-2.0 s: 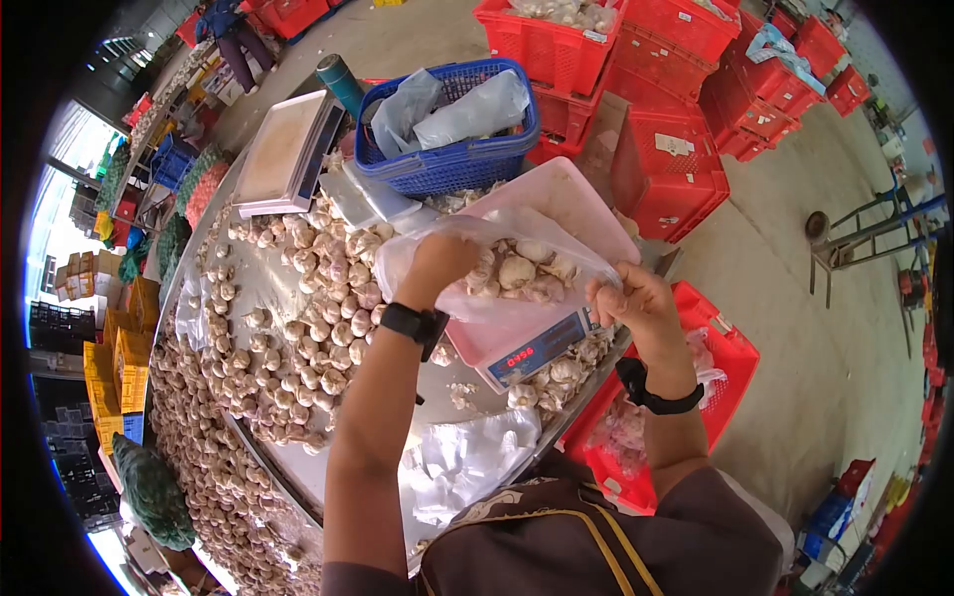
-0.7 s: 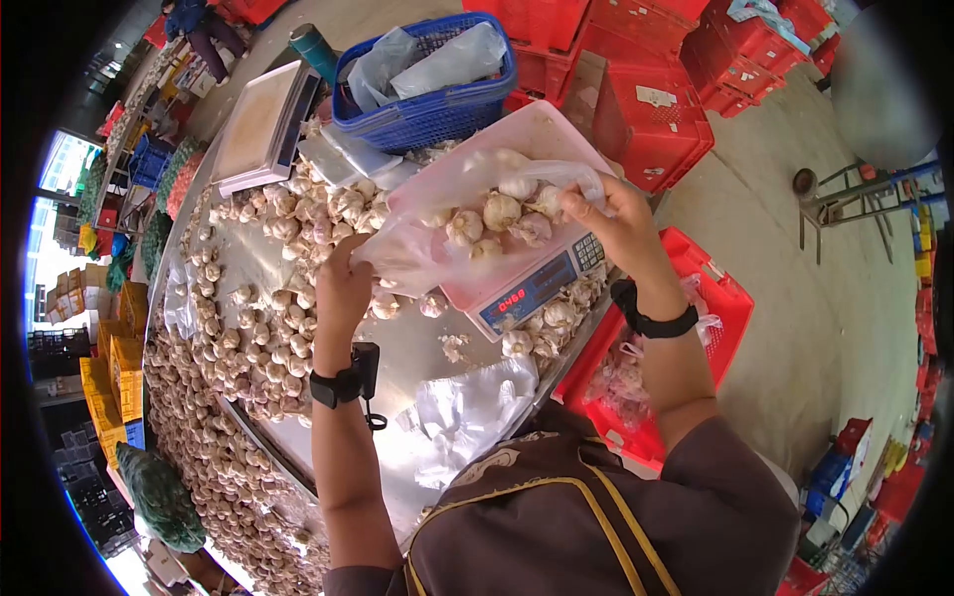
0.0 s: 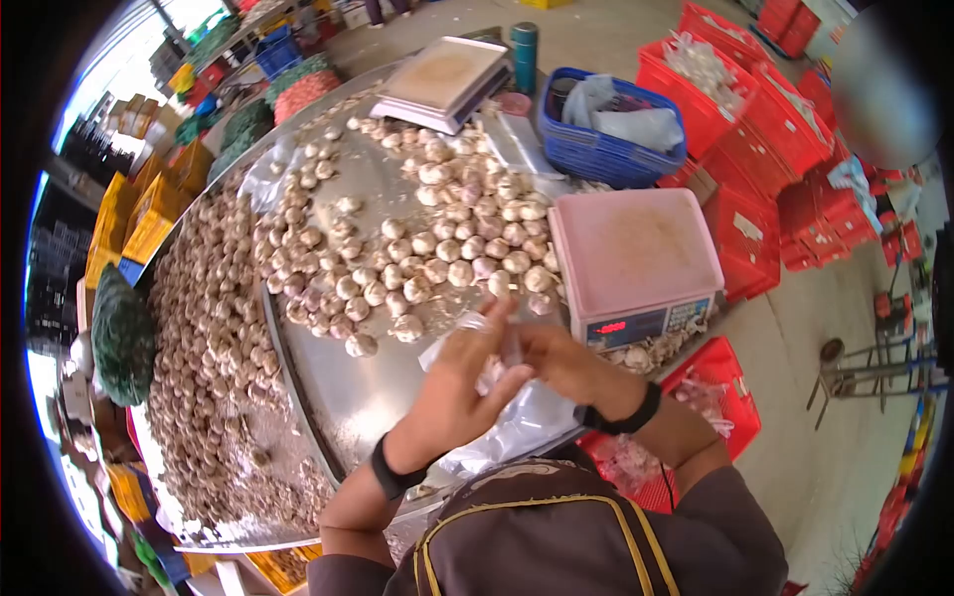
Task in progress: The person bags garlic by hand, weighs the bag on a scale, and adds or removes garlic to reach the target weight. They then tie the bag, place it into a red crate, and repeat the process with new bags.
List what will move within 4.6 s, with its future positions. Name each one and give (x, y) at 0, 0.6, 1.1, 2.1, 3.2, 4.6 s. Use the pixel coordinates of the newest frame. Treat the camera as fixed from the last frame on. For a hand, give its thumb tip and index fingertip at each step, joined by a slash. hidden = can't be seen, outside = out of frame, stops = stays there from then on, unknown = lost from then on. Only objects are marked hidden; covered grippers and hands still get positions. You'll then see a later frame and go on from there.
clear plastic bag of garlic: (484, 346) (470, 382) (465, 386) (430, 397) (532, 396) (686, 424)
left hand: (525, 373)/(506, 304) (394, 427)/(399, 422) (377, 445)/(396, 429) (406, 443)/(397, 455) (500, 479)/(494, 486) (467, 440)/(467, 415)
right hand: (509, 361)/(486, 341) (472, 335)/(459, 336) (437, 357)/(424, 343) (458, 366)/(452, 360) (627, 394)/(624, 377) (505, 419)/(515, 425)

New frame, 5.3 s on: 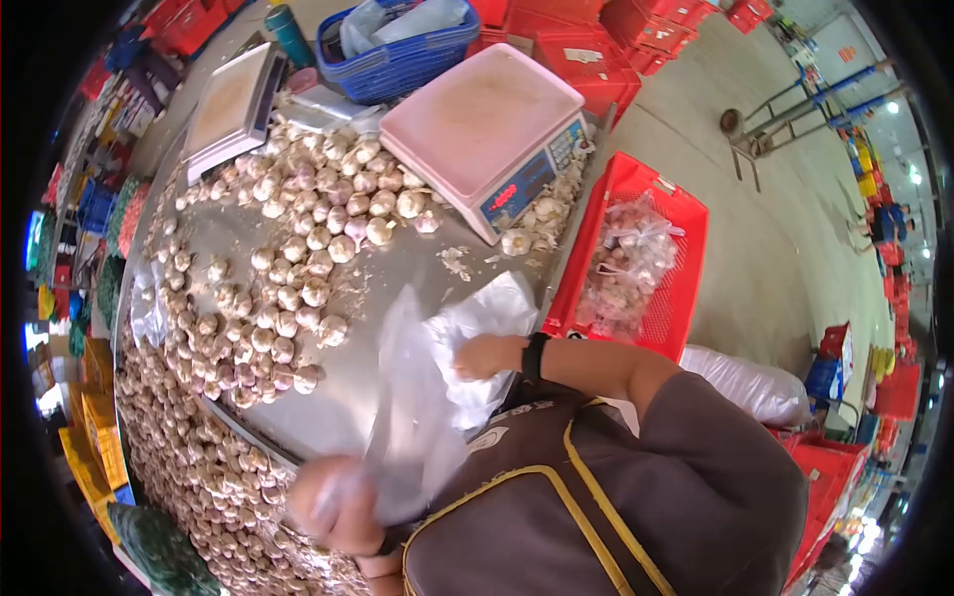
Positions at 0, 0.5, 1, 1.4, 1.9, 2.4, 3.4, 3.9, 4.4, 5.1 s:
clear plastic bag of garlic: (405, 410) (380, 336) (303, 384) (311, 356) (352, 353) (321, 413) (311, 293) (241, 294) (300, 305) (465, 89)
left hand: (344, 451)/(315, 425) (293, 375)/(288, 360) (246, 400)/(240, 379) (262, 398)/(249, 383) (309, 399)/(318, 388) (290, 432)/(286, 433) (257, 276)/(268, 272) (215, 349)/(215, 333) (247, 346)/(253, 344) (371, 135)/(366, 140)
right hand: (465, 380)/(464, 371) (428, 348)/(407, 330) (410, 346)/(388, 340) (331, 359)/(330, 357) (323, 369)/(338, 367) (343, 365)/(335, 353) (335, 224)/(334, 224) (278, 208)/(275, 218) (358, 209)/(360, 225) (581, 40)/(565, 46)

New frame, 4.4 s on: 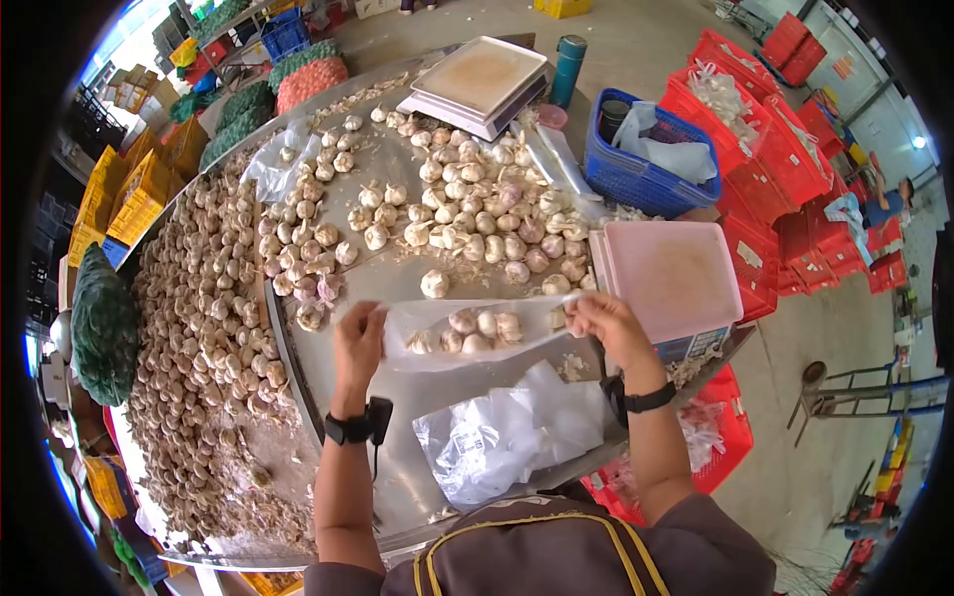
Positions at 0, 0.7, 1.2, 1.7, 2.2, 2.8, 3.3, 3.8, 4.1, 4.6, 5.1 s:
clear plastic bag of garlic: (470, 331) (701, 274) (725, 272) (733, 269) (738, 268) (747, 273) (753, 273) (745, 277) (722, 284) (603, 401) (503, 443)
white garlic bulb: hidden (555, 323) (555, 323) (555, 323) (565, 333) (702, 340) hidden hidden hidden hidden hidden
left hand: (384, 313)/(389, 314) (614, 246)/(603, 242) (566, 300)/(558, 273) (566, 304)/(553, 286) (581, 343)/(568, 317) (725, 340)/(714, 346) (705, 284)/(696, 275) (709, 319)/(722, 287) (612, 311)/(610, 296) (577, 387)/(575, 359) (485, 460)/(483, 436)
right hand: (579, 305)/(568, 315) (788, 297)/(776, 293) (775, 300)/(766, 292) (784, 306)/(773, 299) (783, 304)/(770, 300) (784, 307)/(770, 306) (785, 307)/(774, 304) (768, 303)/(758, 299) (785, 287)/(769, 286) (657, 378)/(629, 348) (532, 403)/(525, 413)

